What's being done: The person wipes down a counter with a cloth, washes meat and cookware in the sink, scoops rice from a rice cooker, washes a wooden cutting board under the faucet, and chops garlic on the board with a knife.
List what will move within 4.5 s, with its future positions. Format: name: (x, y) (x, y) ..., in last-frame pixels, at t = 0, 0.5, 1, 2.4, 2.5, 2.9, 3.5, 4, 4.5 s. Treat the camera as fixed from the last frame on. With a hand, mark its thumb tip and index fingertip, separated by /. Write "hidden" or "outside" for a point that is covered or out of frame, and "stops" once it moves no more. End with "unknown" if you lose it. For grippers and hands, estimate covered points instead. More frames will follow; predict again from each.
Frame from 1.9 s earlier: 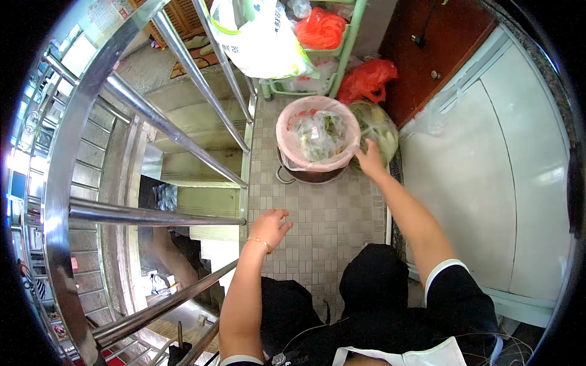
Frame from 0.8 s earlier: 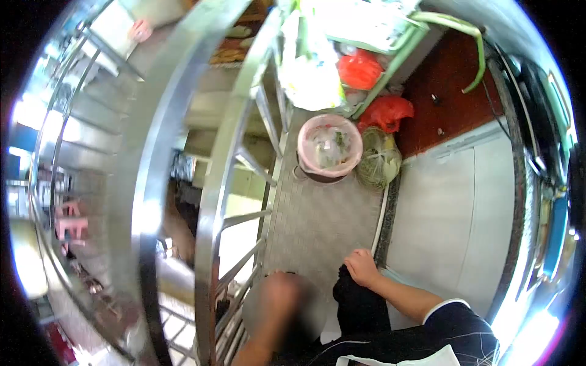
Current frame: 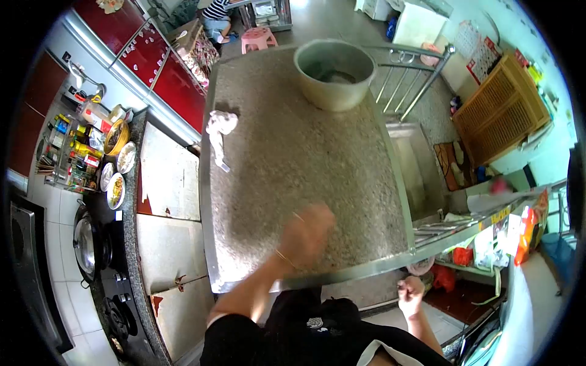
pale pink cloth: (221, 126) (216, 122) (261, 247) (279, 170) (259, 179) (233, 272) (423, 254) (381, 223) (223, 230)
left hand: (325, 228)/(329, 218) (226, 140)/(230, 144) (265, 238)/(268, 224) (267, 319)/(247, 308) (263, 321)/(244, 311) (231, 327)/(219, 315) (223, 306)/(213, 292) (186, 288)/(179, 275) (132, 238)/(131, 228)
right hand: (400, 282)/(407, 291) (347, 240)/(351, 237) (293, 243)/(287, 238) (263, 188)/(266, 163) (248, 199)/(248, 175) (262, 286)/(248, 272) (430, 254)/(428, 245) (364, 204)/(393, 204) (237, 250)/(239, 232)

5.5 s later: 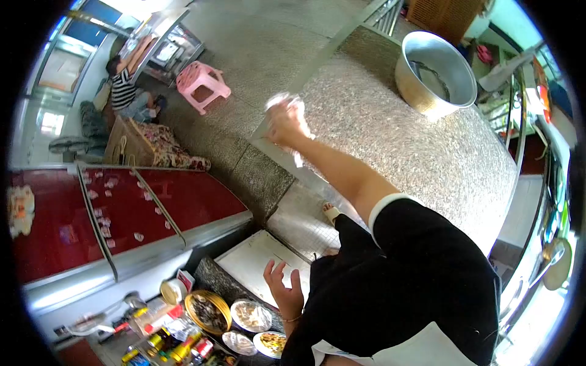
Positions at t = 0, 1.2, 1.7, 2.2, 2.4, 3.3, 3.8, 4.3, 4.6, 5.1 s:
pale pink cloth: (285, 110) (286, 119) (464, 215) (479, 150) (432, 91) (472, 104) (314, 93) (314, 176) (429, 244) (440, 332)
deep metal rice cooker pot: (434, 75) (434, 75) (434, 75) (429, 76) (369, 44) (192, 108) (173, 160) (232, 99) (337, 95) (492, 231)
translucent dark blue cup: hidden hidden (419, 73) (416, 74) hidden hidden hidden hidden hidden (486, 242)
left hand: (295, 272)/(284, 264) (257, 135)/(252, 124) (322, 97)/(322, 92) (399, 63)/(396, 71) (328, 41)/(332, 45) (162, 147)/(169, 146) (151, 209)/(159, 206) (187, 142)/(197, 135) (274, 116)/(276, 127) (475, 243)/(473, 238)
right hand: (267, 131)/(272, 109) (295, 133)/(298, 122) (454, 210)/(459, 218) (468, 143)/(481, 143) (417, 90)/(428, 85) (468, 105)/(473, 109) (306, 87)/(303, 79) (307, 199)/(300, 189) (410, 263)/(418, 252) (446, 329)/(446, 325)

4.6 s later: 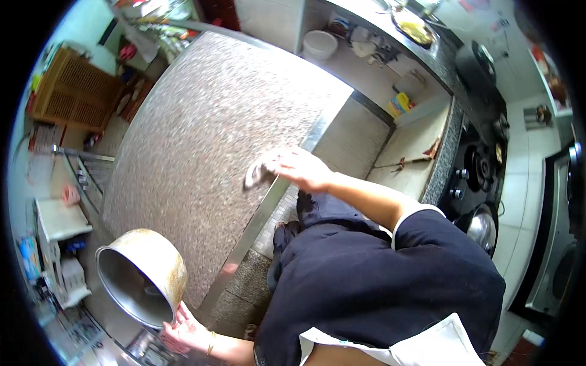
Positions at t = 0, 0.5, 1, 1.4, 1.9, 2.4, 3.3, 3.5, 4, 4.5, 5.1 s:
pale pink cloth: (264, 167) (410, 90) (431, 61) outside outside outside outside stops
deep metal rice cooker pot: (142, 277) (251, 75) (362, 5) outside outside outside outside stops
translucent dark blue cup: hidden (262, 85) (363, 8) outside outside outside outside outside outside outside outside
left hand: (163, 324)/(171, 322) (240, 127)/(244, 121) (352, 1)/(354, 6) outside outside outside outside outside outside outside outside
right hand: (285, 188)/(271, 184) (398, 89)/(394, 89) (427, 64)/(422, 66) (406, 2)/(406, 2) (376, 10)/(373, 10) (375, 10)/(373, 8) (404, 2)/(406, 3) (403, 2)/(405, 4) outside outside outside

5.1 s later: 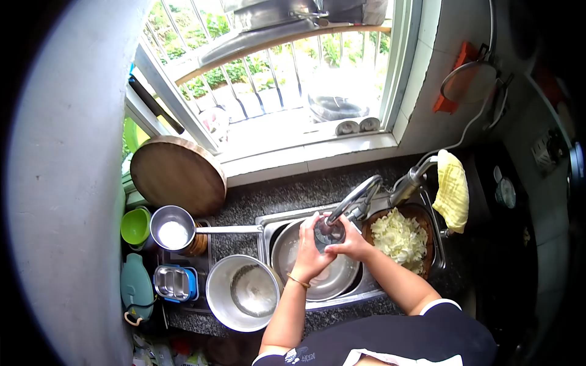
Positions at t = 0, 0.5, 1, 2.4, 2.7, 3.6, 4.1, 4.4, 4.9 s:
deep metal rice cooker pot: (244, 292) (244, 292) (244, 292) (311, 257) (318, 259) (298, 262) (232, 287) stops
translucent dark blue cup: (329, 233) (322, 232) (324, 231) (345, 252) (363, 257) (374, 244) (333, 262) (310, 287) (269, 196)
left hand: (337, 249)/(316, 215) (305, 259)/(290, 240) (315, 288)/(312, 279) (306, 287)/(309, 283) (312, 291)/(321, 287) (285, 295)/(290, 288) (239, 315)/(245, 309) (276, 305)/(286, 301) (284, 200)/(257, 187)
right hand: (325, 252)/(326, 213) (316, 249)/(329, 220) (315, 247)/(331, 216) (343, 268)/(343, 242) (349, 267)/(357, 234) (361, 248)/(359, 230) (345, 245)/(323, 259) (315, 270)/(308, 273) (333, 270)/(333, 270)

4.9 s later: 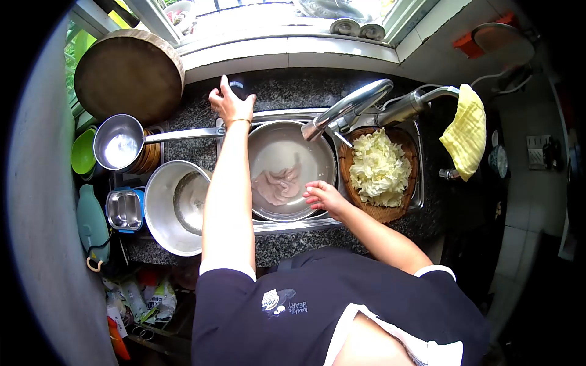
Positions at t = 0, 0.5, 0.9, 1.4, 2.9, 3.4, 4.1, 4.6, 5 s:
pale pink cloth: (277, 185) (277, 185) (286, 177) (291, 161) (296, 156) (289, 162) (293, 167) (293, 159) (287, 168)
translucent dark blue cup: (235, 92) (202, 111) stops
left hand: (255, 97)/(222, 80) (276, 165)/(275, 142) (261, 137)/(252, 129) (315, 166)/(311, 169) (250, 163)/(248, 158) (272, 187)/(271, 185) (253, 168)/(253, 170) (258, 168)/(257, 166) (280, 199)/(279, 196)
right hand: (307, 188)/(306, 187) (298, 165)/(302, 163) (298, 189)/(294, 170) (298, 155)/(287, 160) (310, 151)/(311, 144) (306, 187)/(305, 185) (317, 155)/(316, 153) (317, 155)/(317, 153) (300, 198)/(297, 190)

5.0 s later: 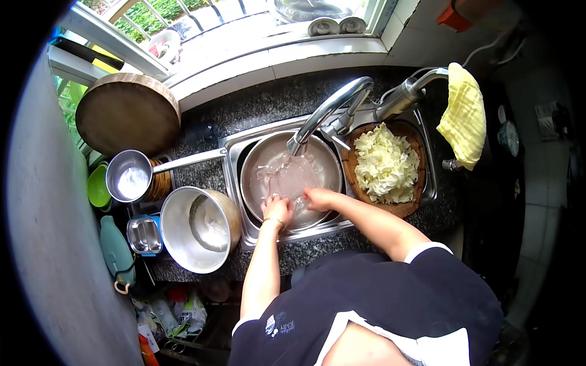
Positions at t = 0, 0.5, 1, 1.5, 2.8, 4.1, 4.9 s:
pale pink cloth: (289, 179) (291, 187) (303, 196) (294, 193) hidden (342, 191) (340, 193)
wide stainless steel basin: (291, 180) (291, 180) (291, 180) (291, 180) (291, 180) (288, 181) (282, 192)
left hand: (289, 209)/(288, 206) (299, 191)/(297, 177) (298, 199)/(299, 188) (299, 182)/(294, 173) (282, 167)/(284, 165) (262, 216)/(257, 224) (262, 228)/(254, 237)
right hand: (309, 206)/(306, 198) (283, 193)/(285, 188) (304, 178)/(295, 188) (289, 200)/(285, 192) (280, 191)/(279, 184) (324, 201)/(328, 197) (323, 205)/(325, 203)

